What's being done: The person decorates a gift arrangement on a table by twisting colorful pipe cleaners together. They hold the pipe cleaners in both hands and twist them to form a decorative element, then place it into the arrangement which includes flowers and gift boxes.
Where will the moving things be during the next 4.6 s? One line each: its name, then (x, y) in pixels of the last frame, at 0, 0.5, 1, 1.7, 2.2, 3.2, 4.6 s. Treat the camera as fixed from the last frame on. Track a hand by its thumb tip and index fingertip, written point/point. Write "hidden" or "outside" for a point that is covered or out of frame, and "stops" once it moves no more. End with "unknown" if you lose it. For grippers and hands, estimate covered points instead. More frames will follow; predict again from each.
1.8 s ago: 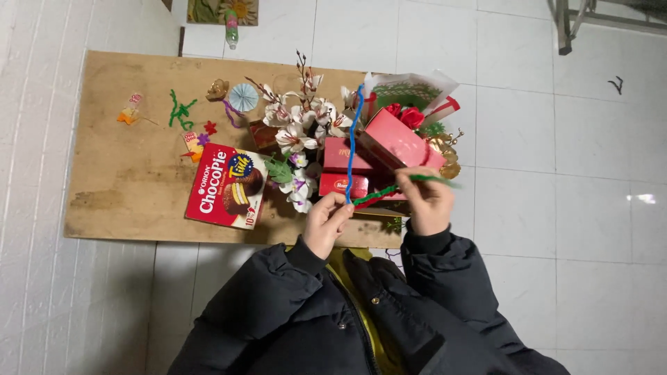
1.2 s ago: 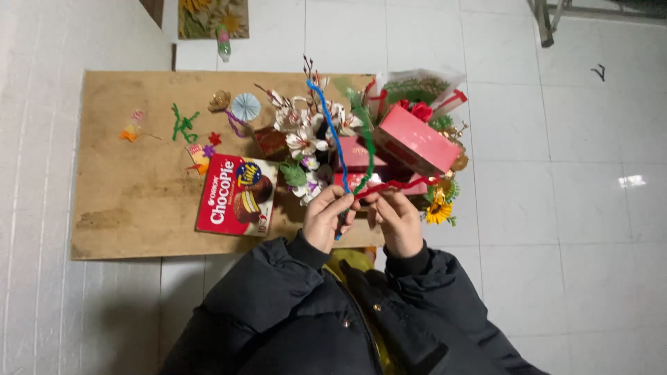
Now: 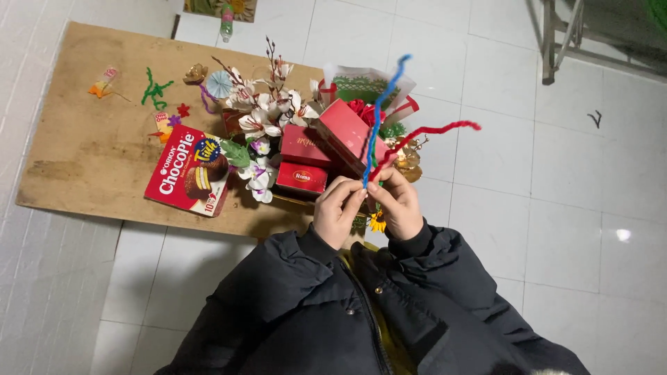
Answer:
red, green and blue pipe cleaner bunch: (371, 170) (346, 177) (311, 183) (285, 168) (254, 168) (225, 129) (342, 178)
long pink-red gift box: (349, 135) (349, 135) (349, 135) (349, 135) (351, 134) (319, 134) (326, 141)
left hand: (361, 189)/(368, 189) (334, 198)/(334, 196) (294, 196)/(295, 198) (274, 184)/(272, 188) (239, 184)/(239, 190) (202, 148)/(208, 151) (333, 183)/(333, 188)
right hand: (370, 181)/(371, 184) (337, 191)/(343, 188) (298, 195)/(302, 192) (260, 173)/(267, 174) (352, 173)/(380, 125) (320, 160)/(340, 119) (333, 194)/(339, 189)

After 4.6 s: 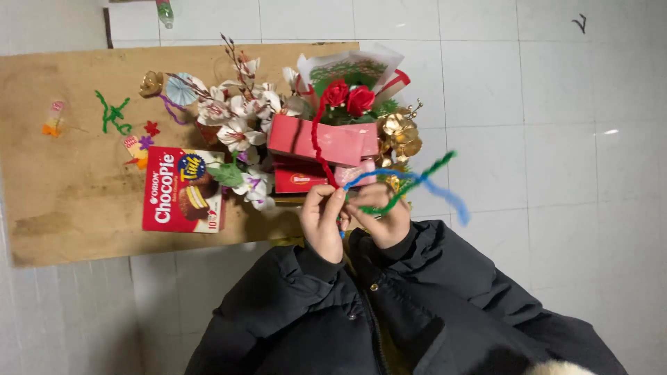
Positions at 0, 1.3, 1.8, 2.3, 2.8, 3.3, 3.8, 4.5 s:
red, green and blue pipe cleaner bunch: (349, 185) (335, 194) (267, 166) (326, 188) (356, 191) (363, 181) (373, 177) (366, 178)
left hand: (340, 192)/(342, 197) (315, 194)/(313, 193) (258, 188)/(253, 186) (313, 201)/(311, 203) (337, 206)/(336, 211) (341, 197)/(337, 189) (354, 189)/(355, 190) (338, 183)/(342, 178)
right hand: (344, 206)/(350, 200) (353, 203)/(358, 207) (302, 214)/(301, 181) (332, 209)/(324, 196) (378, 206)/(367, 199) (386, 199)/(376, 183) (396, 188)/(377, 184) (353, 183)/(349, 181)

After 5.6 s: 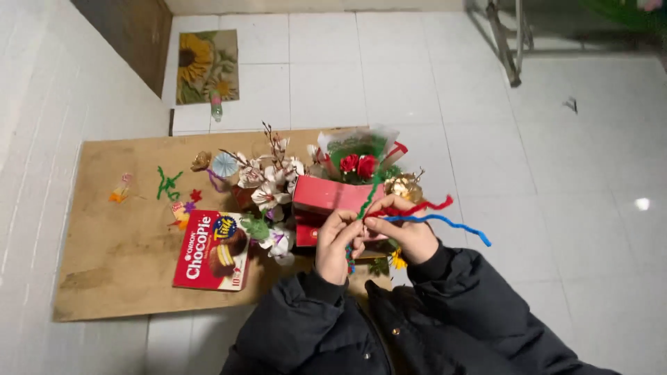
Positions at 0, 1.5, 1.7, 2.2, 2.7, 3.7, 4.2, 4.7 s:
red, green and blue pipe cleaner bunch: (373, 213) (342, 199) (326, 196) (353, 195) (355, 213) (331, 221) (332, 221) (359, 221)
left hand: (361, 221)/(361, 220) (336, 219)/(335, 220) (323, 212)/(322, 213) (346, 212)/(347, 211) (348, 230)/(353, 227) (327, 237)/(326, 243) (326, 226)/(328, 236) (356, 230)/(361, 234)
right hand: (358, 222)/(365, 212) (342, 204)/(353, 210) (328, 202)/(326, 203) (358, 205)/(355, 205) (354, 220)/(354, 219) (321, 226)/(323, 215) (338, 232)/(341, 222) (361, 225)/(356, 221)

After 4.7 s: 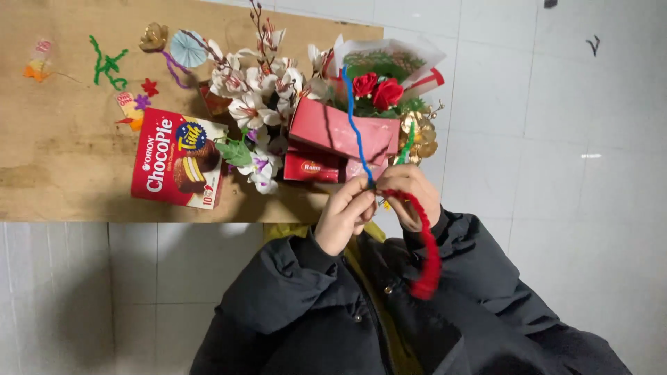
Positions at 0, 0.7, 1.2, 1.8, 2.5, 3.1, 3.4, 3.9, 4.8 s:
red, green and blue pipe cleaner bunch: (379, 185) (380, 185) (363, 175) (346, 197) (330, 190) (368, 211) (373, 211) (360, 205) (343, 182)
left hand: (373, 193)/(378, 199) (382, 204)/(386, 206) (352, 192)/(351, 194) (332, 201)/(334, 210) (316, 201)/(323, 206) (358, 217)/(360, 228) (357, 216)/(363, 228) (345, 217)/(349, 212) (339, 195)/(337, 194)
right hand: (383, 192)/(378, 186) (379, 183)/(376, 181) (365, 187)/(366, 182) (345, 201)/(345, 203) (363, 204)/(377, 186) (365, 234)/(357, 226) (369, 227)/(362, 218) (360, 207)/(356, 207) (344, 201)/(341, 191)

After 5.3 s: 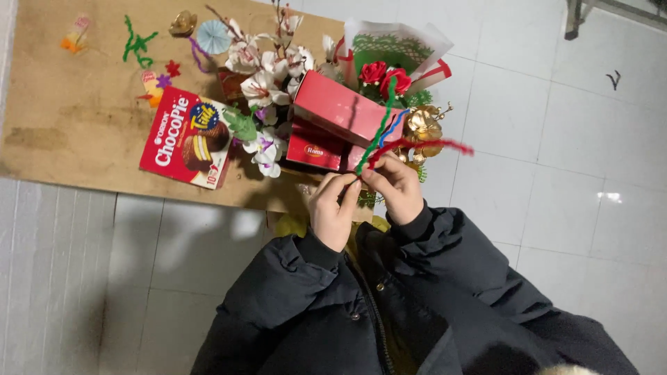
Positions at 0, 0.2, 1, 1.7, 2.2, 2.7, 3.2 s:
red, green and blue pipe cleaner bunch: (368, 160) (363, 160) (346, 161) (373, 191) (419, 182) (392, 160) (356, 152)
left hand: (356, 178)/(358, 178) (354, 184)/(358, 184) (338, 172)/(333, 183) (363, 189)/(354, 195) (405, 185)/(407, 188) (378, 172)/(382, 180) (340, 164)/(339, 174)
right hand: (362, 172)/(366, 179) (356, 176)/(361, 181) (373, 147)/(373, 148) (361, 203)/(370, 184) (398, 191)/(409, 183) (384, 172)/(389, 168) (401, 147)/(385, 169)

